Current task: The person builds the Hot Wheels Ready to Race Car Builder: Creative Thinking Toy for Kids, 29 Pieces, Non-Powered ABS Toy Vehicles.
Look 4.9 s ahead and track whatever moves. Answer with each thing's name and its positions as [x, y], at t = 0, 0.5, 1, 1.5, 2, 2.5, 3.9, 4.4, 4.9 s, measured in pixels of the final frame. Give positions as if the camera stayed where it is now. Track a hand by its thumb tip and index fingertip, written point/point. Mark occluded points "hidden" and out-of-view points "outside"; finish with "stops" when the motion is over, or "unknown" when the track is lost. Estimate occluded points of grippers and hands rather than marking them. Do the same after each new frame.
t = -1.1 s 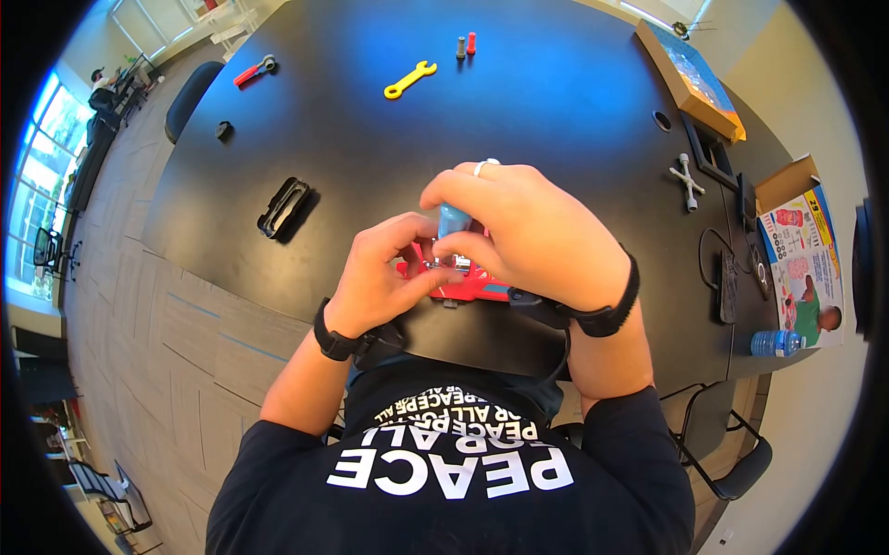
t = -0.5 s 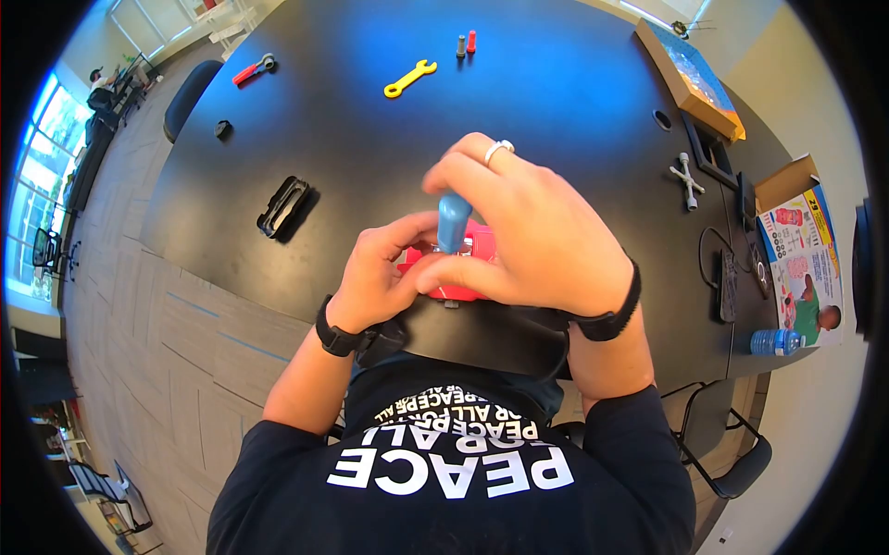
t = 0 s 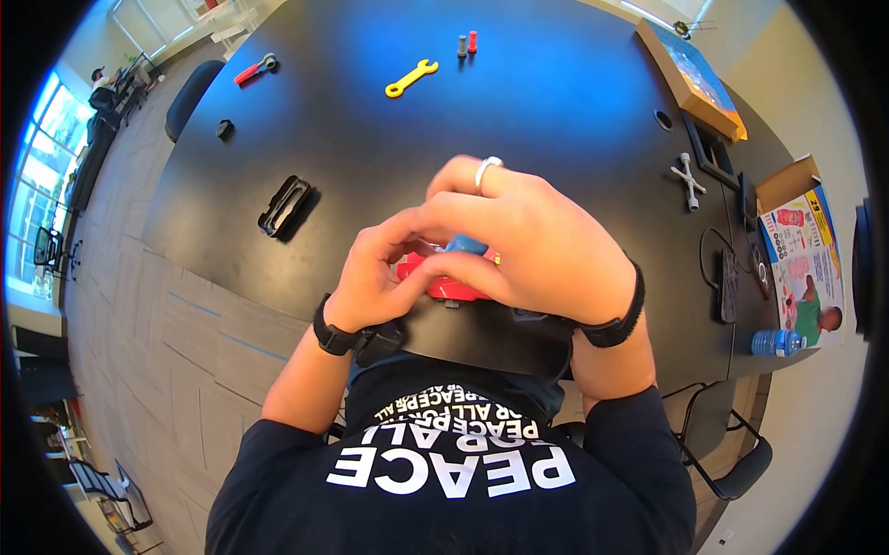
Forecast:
blue toy screwdriver: [465, 247] [467, 232] [445, 246] [453, 240] [453, 240] [456, 234] [448, 239] [605, 159] [552, 169]
red Hot Wheels toy car: [461, 280] [463, 280] [464, 282] [472, 284] [472, 283] [474, 283] [468, 283] [459, 207] [453, 190]
left hand: [438, 256]/[444, 207] [443, 260]/[450, 220] [454, 273]/[454, 243] [459, 264]/[457, 245] [456, 266]/[456, 238] [468, 278]/[462, 236] [470, 275]/[459, 238] [419, 212]/[410, 159] [413, 189]/[403, 143]
right hand: [424, 265]/[441, 218] [441, 238]/[442, 205] [440, 255]/[441, 237] [450, 250]/[460, 229] [456, 252]/[463, 231] [454, 247]/[460, 227] [454, 251]/[462, 226] [611, 172]/[620, 135] [555, 170]/[571, 154]

